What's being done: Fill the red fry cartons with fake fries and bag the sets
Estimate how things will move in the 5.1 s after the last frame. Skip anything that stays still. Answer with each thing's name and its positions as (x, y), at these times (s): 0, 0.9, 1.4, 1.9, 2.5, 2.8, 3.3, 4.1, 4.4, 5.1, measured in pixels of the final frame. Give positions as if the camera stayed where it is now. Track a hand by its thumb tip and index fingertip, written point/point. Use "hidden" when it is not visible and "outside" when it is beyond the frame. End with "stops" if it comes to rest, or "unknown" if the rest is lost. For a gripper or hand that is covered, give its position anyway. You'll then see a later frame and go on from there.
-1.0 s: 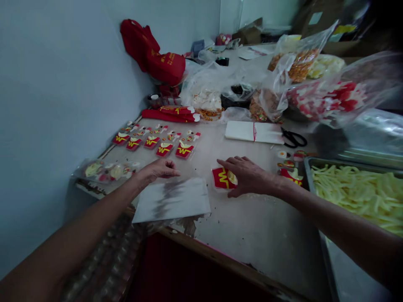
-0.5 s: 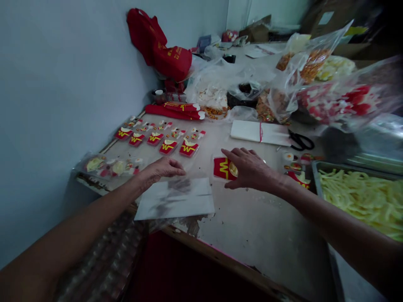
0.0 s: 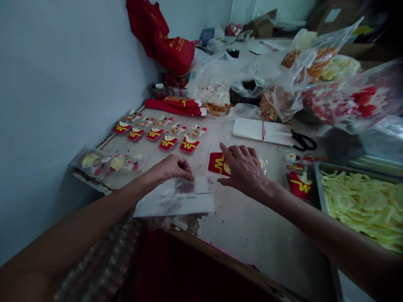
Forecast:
red fry carton toy set in clear tray: (222, 164) (220, 185) (216, 195) (220, 197) (219, 197) (203, 189) (212, 197) (228, 161) stops
red fry carton toy set in clear tray: (299, 176) (299, 176) (299, 176) (299, 176) (299, 176) (299, 176) (299, 176) (297, 175) (295, 171) (249, 228)
clear plastic packaging bag: (179, 195) (185, 194) (193, 205) (207, 201) (210, 197) (206, 193) (216, 199) (230, 163) stops
clear plastic packaging bag: hidden hidden hidden hidden hidden hidden hidden (180, 200) (183, 198) (177, 208)
left hand: (196, 178)/(190, 173) (205, 174)/(209, 171) (202, 200)/(200, 185) (209, 193)/(213, 191) (210, 189)/(211, 189) (222, 200)/(224, 202) (227, 204)/(228, 206) (197, 179)/(192, 178) (196, 182)/(191, 182) (194, 182)/(186, 178)
right hand: (220, 178)/(220, 144) (219, 196)/(205, 169) (212, 218)/(220, 180) (229, 227)/(236, 203) (234, 229)/(240, 201) (226, 226)/(231, 198) (239, 220)/(239, 219) (294, 196)/(298, 191) (301, 195)/(293, 193) (267, 253)/(241, 206)

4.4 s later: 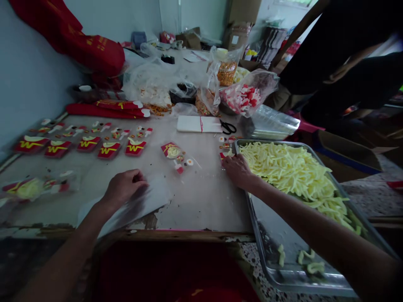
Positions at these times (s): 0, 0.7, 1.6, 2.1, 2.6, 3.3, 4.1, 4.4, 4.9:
red fry carton toy set in clear tray: (226, 151) (201, 205) (193, 156) (184, 168) (186, 185) (185, 200) (185, 204) (180, 196) (180, 168)
clear plastic packaging bag: (134, 202) (127, 213) (146, 209) (143, 215) (137, 210) (166, 211) (178, 207) (180, 198) (187, 171)
left hand: (147, 182)/(142, 183) (141, 181)/(134, 181) (161, 182)/(152, 182) (163, 186)/(161, 176) (161, 186)/(161, 179) (170, 208)/(170, 192) (176, 199)/(177, 200) (177, 198)/(178, 199) (183, 199)/(183, 192)
right hand: (229, 166)/(225, 167) (214, 216)/(189, 189) (192, 169)/(189, 138) (186, 178)/(180, 149) (193, 195)/(174, 172) (197, 227)/(198, 194) (193, 227)/(195, 194) (195, 209)/(198, 191) (208, 188)/(209, 191)

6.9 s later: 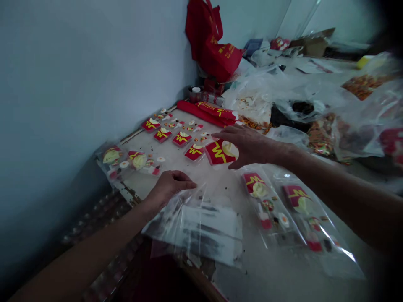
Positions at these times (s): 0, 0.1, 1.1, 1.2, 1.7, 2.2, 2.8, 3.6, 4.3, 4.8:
red fry carton toy set in clear tray: (227, 151) (229, 159) (234, 203) (232, 209) (218, 239) (226, 238) (224, 235) (228, 234) (285, 210) (297, 205)
clear plastic packaging bag: (179, 218) (182, 219) (164, 248) (171, 240) (198, 239) (211, 240) (214, 235) (225, 238) (295, 223) (311, 228)
left hand: (198, 184)/(190, 183) (201, 188)/(192, 186) (210, 203)/(211, 191) (211, 213)/(219, 194) (213, 230)/(215, 211) (212, 227)/(214, 222) (214, 221)/(214, 219) (234, 243)/(235, 242) (231, 234)/(226, 220) (222, 219)/(221, 202)
right hand: (229, 165)/(212, 138) (231, 171)/(215, 141) (240, 220)/(217, 189) (238, 232)/(217, 196) (210, 260)/(224, 222) (239, 298)/(252, 253) (235, 296)/(249, 259) (262, 277)/(260, 244) (351, 290)/(355, 285) (368, 239)/(400, 253)

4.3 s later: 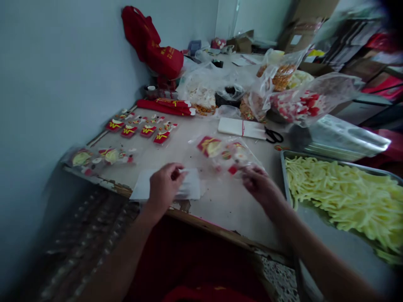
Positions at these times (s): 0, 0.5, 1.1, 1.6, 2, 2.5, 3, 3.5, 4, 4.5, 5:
red fry carton toy set in clear tray: (220, 152) (233, 151) stops
red fry carton toy set in clear tray: (164, 133) (164, 133) (162, 135) (162, 136) (168, 137) (178, 136) (186, 148) (190, 170) (189, 196) (198, 189) (199, 185)
clear plastic packaging bag: (224, 155) (239, 158) stops
clear plastic packaging bag: hidden (173, 185) (150, 181) (147, 174) (147, 176) (155, 182) (166, 189) (156, 190) (158, 196) (179, 198) (185, 197)
left hand: (188, 173)/(185, 167) (189, 176)/(187, 166) (162, 165)/(160, 165) (154, 160)/(151, 164) (153, 158)/(154, 164) (166, 165)/(160, 168) (175, 173)/(170, 171) (169, 175)/(170, 169) (187, 183)/(201, 171) (188, 187)/(188, 178) (186, 183)/(190, 180)
right hand: (244, 171)/(250, 172) (262, 154)/(271, 153) (167, 134)/(165, 137) (172, 139)/(152, 134) (176, 144)/(160, 135) (186, 146)/(163, 128) (189, 157)/(175, 134) (197, 178)/(175, 163) (181, 210)/(190, 181) (195, 195)/(199, 180) (196, 198)/(198, 183)

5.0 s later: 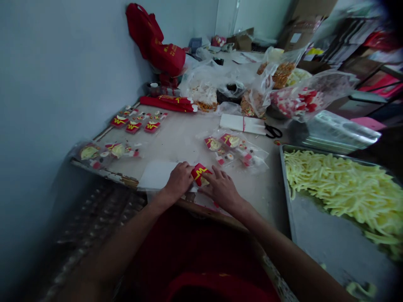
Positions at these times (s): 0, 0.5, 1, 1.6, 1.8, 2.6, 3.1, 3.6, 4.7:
red fry carton toy set in clear tray: (203, 177) (203, 174) (194, 173) (187, 169) (187, 168) (185, 165) (236, 142) (231, 142) (231, 142)
clear plastic packaging bag: (191, 188) (197, 182) (190, 179) (185, 174) (186, 172) (189, 168) (241, 146) (240, 150) (240, 150)
clear plastic packaging bag: hidden hidden hidden hidden hidden hidden (175, 178) (168, 175) (149, 167)
left hand: (191, 175)/(194, 172) (194, 174)/(196, 175) (187, 172)/(188, 171) (190, 176)/(191, 176) (187, 174)/(188, 172) (216, 192)/(221, 193) (187, 175)/(185, 163) (175, 154)/(173, 154) (153, 154)/(144, 159)
right hand: (201, 189)/(202, 176) (204, 192)/(209, 165) (194, 190)/(201, 162) (189, 186)/(194, 159) (193, 185)/(199, 157) (212, 180)/(215, 183) (256, 151)/(259, 152) (200, 126)/(198, 126) (169, 130)/(153, 121)

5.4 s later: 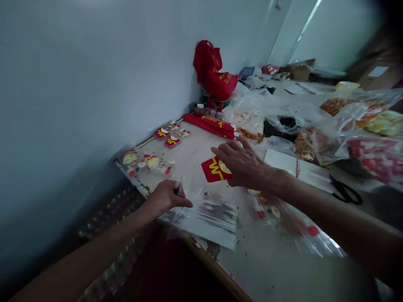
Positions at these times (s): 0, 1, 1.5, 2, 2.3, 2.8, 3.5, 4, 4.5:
red fry carton toy set in clear tray: (222, 168) (219, 182) (213, 185) (218, 208) (217, 220) (220, 230) (232, 243) (221, 234) (221, 234)
clear plastic packaging bag: (183, 210) (181, 216) (188, 216) (170, 228) (168, 236) (178, 227) (201, 230) stops
left hand: (195, 206)/(179, 200) (187, 216)/(178, 207) (190, 201)/(185, 191) (183, 212)/(184, 203) (186, 221)/(186, 210) (195, 217)/(198, 211) (227, 227)/(237, 219) (206, 229)/(210, 216) (204, 226)/(213, 213)
right hand: (228, 176)/(213, 152) (225, 189)/(213, 165) (216, 196)/(210, 169) (225, 222)/(210, 194) (218, 241)/(215, 204) (226, 249)/(213, 208) (227, 261)/(230, 221) (215, 251)/(227, 224) (214, 253)/(222, 208)

